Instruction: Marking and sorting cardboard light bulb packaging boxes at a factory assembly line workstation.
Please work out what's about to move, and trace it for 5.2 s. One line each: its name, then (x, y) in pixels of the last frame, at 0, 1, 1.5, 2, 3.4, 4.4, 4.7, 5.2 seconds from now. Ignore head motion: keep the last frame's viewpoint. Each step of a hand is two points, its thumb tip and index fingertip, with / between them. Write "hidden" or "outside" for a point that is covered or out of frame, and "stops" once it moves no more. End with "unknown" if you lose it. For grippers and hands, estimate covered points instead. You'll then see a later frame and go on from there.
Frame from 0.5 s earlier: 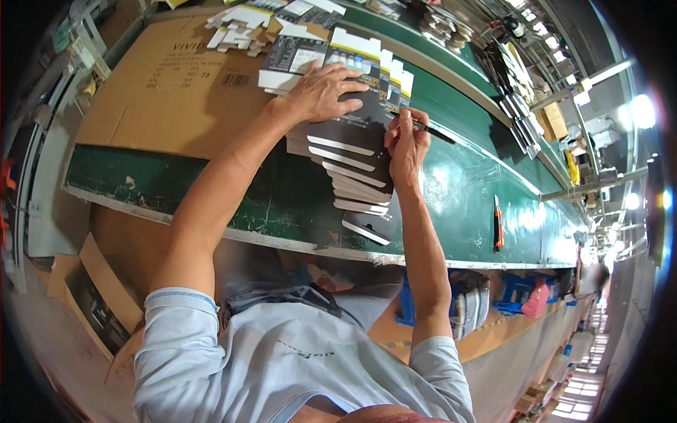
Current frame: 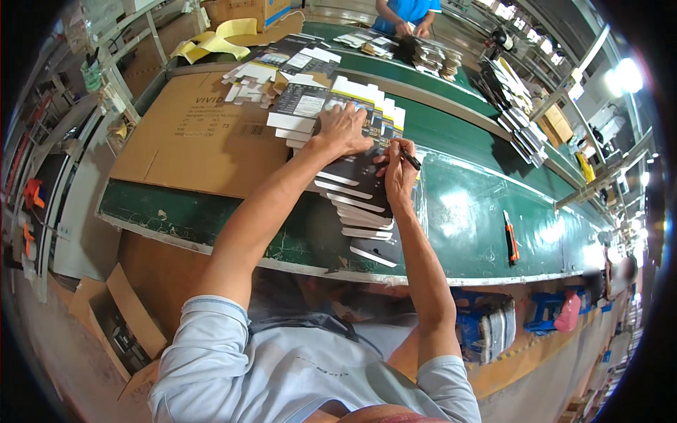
flattened black light bulb box: (341, 148) (251, 104) (236, 75) (316, 61) stops
left hand: (365, 140)/(356, 122) (233, 124)/(233, 124) (213, 107)/(211, 96) (305, 100)/(292, 94) (352, 137)/(352, 121) unknown
right hand: (395, 141)/(390, 142) (395, 145)/(390, 144) (397, 149)/(392, 149) (394, 148)/(390, 148) (381, 155)/(380, 158) (376, 159)/(378, 161) stops

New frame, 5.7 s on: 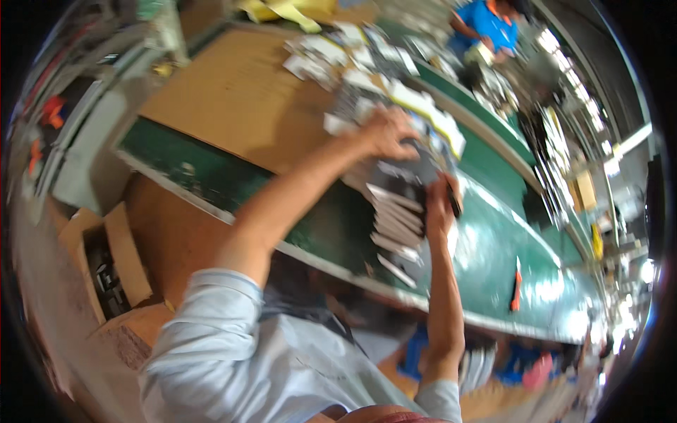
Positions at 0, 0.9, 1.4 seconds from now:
left hand: (413, 160)/(416, 139) outside outside
right hand: (439, 181)/(437, 176) (448, 191)/(447, 188) (430, 172)/(420, 179)

